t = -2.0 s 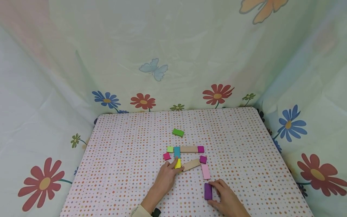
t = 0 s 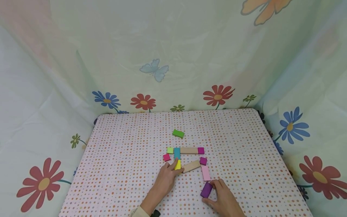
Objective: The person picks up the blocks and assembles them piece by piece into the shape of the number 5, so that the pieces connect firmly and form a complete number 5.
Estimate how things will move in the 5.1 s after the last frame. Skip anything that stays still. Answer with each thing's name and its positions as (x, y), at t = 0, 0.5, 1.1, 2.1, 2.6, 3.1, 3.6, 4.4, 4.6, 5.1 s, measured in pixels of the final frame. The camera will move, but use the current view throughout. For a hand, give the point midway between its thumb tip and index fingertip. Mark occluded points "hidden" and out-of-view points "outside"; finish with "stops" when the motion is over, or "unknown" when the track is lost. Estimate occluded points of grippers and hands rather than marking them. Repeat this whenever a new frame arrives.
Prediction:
green rectangular block: (178, 133) (178, 133) (178, 133) (178, 133) (178, 133) (178, 133) (178, 133) (177, 134) (177, 142) (188, 188)
left hand: (188, 171) (188, 171) (188, 171) (188, 171) (188, 167) (180, 141) (181, 131) (183, 134) (184, 143) (194, 187)
right hand: (212, 192) (213, 192) (213, 189) (212, 168) stops

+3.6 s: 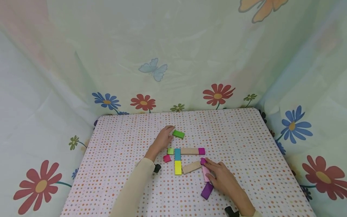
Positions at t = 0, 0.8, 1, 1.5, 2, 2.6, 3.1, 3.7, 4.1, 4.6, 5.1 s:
green rectangular block: (178, 134) (177, 135) (178, 143) (189, 189) (194, 202) (197, 203) stops
hot pink square block: (167, 159) (167, 159) (167, 159) (167, 159) (167, 159) (167, 159) (167, 159) (167, 159) (167, 159) (166, 158) (173, 168)
left hand: (182, 131) (183, 135) (184, 143) (195, 189) (201, 204) (204, 205) (205, 202) (181, 163) (174, 157) (173, 158) (181, 169)

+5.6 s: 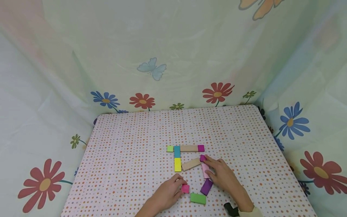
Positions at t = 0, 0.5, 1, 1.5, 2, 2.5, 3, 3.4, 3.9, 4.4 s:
light green square block: (170, 148) (170, 148) (170, 148) (170, 148) (170, 148) (170, 148) (170, 148) (170, 149) (165, 152) (173, 176)
left hand: (193, 189) (194, 194) (195, 194) (194, 195) (196, 190) (177, 154) (175, 148) (177, 149) (172, 153) (180, 176)

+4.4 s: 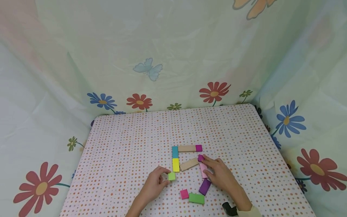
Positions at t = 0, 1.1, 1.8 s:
light green square block: (171, 176) (177, 189) (177, 190)
left hand: (178, 177) (184, 189) (183, 186)

